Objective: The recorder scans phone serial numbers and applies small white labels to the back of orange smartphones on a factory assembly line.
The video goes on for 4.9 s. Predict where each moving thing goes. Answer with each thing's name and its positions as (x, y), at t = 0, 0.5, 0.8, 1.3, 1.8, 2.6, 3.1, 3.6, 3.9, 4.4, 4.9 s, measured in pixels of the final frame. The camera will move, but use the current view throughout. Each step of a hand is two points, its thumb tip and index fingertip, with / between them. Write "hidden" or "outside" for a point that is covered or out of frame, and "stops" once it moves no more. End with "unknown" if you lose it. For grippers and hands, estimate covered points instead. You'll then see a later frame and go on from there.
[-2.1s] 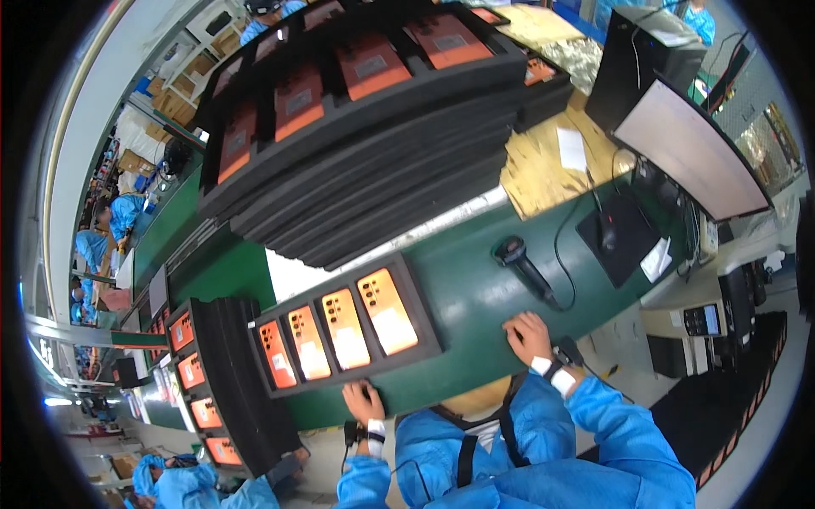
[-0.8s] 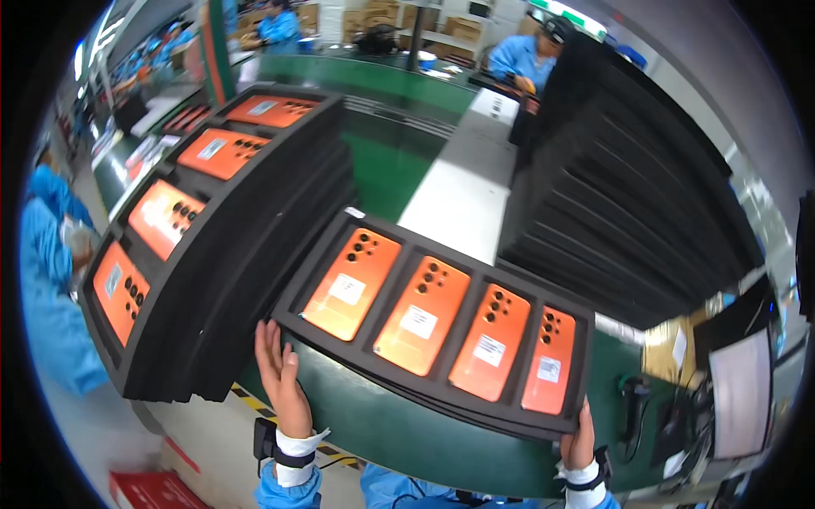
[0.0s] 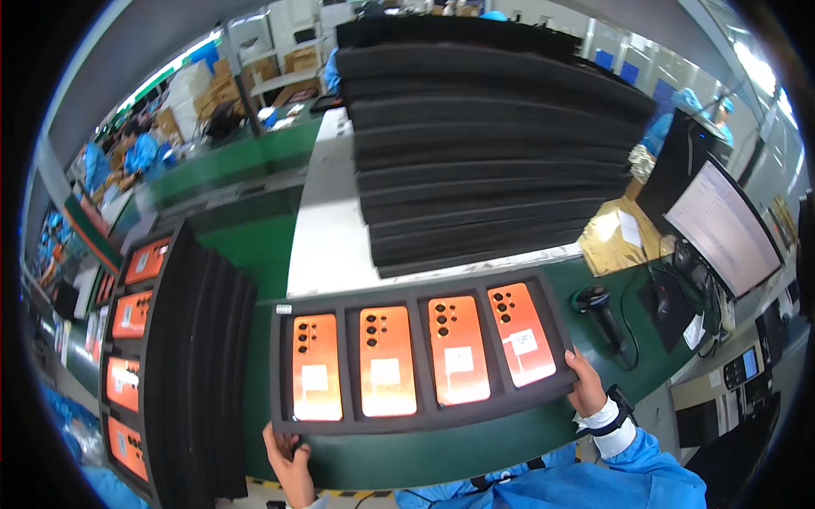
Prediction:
empty black foam tray: hidden hidden hidden hidden hidden hidden hidden outside (154, 369) (205, 164) (252, 137)
left hand: (301, 445)/(279, 419) (254, 365)/(271, 346) (269, 367)/(282, 343) (287, 362)/(290, 348) outside unknown
right hand: (570, 353)/(552, 335) (566, 356)/(553, 334) (574, 363)/(561, 335) (580, 358)/(564, 343) (561, 330)/(554, 314) outside outside outside (571, 482)/(557, 494) (596, 491)/(579, 501) outside

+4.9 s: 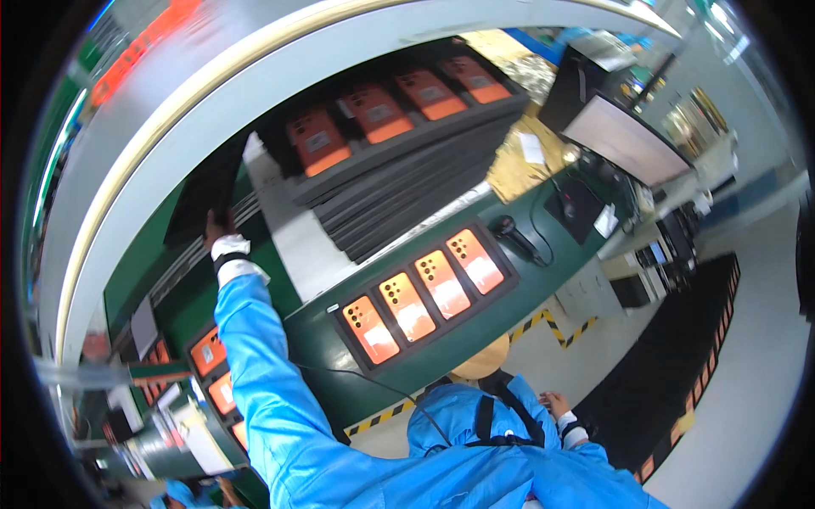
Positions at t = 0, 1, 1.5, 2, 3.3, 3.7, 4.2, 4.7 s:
left hand: (209, 210)/(213, 210) (345, 340)/(356, 334) (342, 342)/(346, 341) (335, 347)/(333, 351) (330, 354)/(314, 352) (331, 358)/(317, 357) (336, 357)/(317, 356) (339, 352)/(320, 350)
right hand: (547, 390)/(540, 394) (515, 378)/(511, 378) (533, 316)/(531, 316) (521, 273)/(519, 270) (554, 209)/(565, 195) stops

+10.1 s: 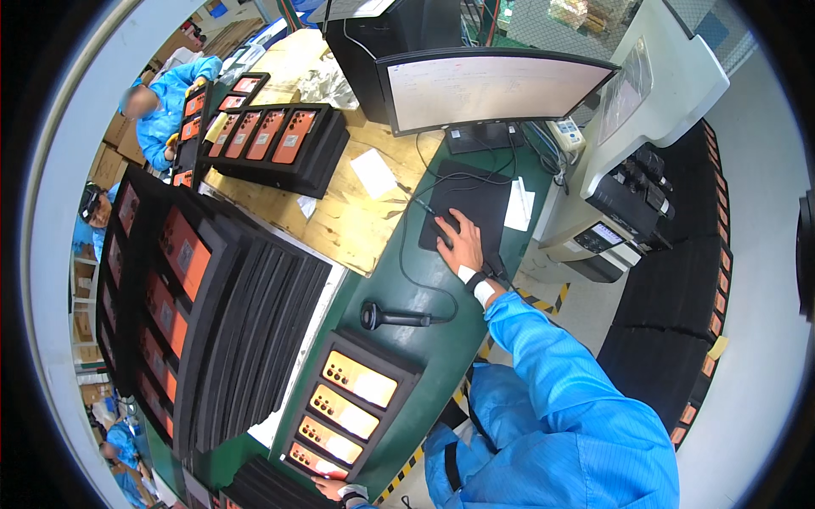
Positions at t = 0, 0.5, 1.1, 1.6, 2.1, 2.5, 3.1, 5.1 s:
black handheld barcode scanner: (387, 317) (387, 317) (387, 317) (385, 315) (383, 370) (380, 376) (394, 307) (393, 316)
left hand: (320, 478)/(305, 477) (322, 473)/(308, 477) (321, 475)/(313, 479) (314, 475)/(326, 476) (315, 473)/(325, 477) (312, 473)/(324, 477) (313, 472)/(319, 477) (324, 472)/(307, 477)
right hand: (442, 240)/(439, 219) (441, 240)/(439, 219) (442, 240)/(440, 216) (393, 335)/(380, 297) (399, 382)/(376, 344) (397, 389)/(373, 353) (397, 322)/(397, 284) (444, 244)/(442, 221)

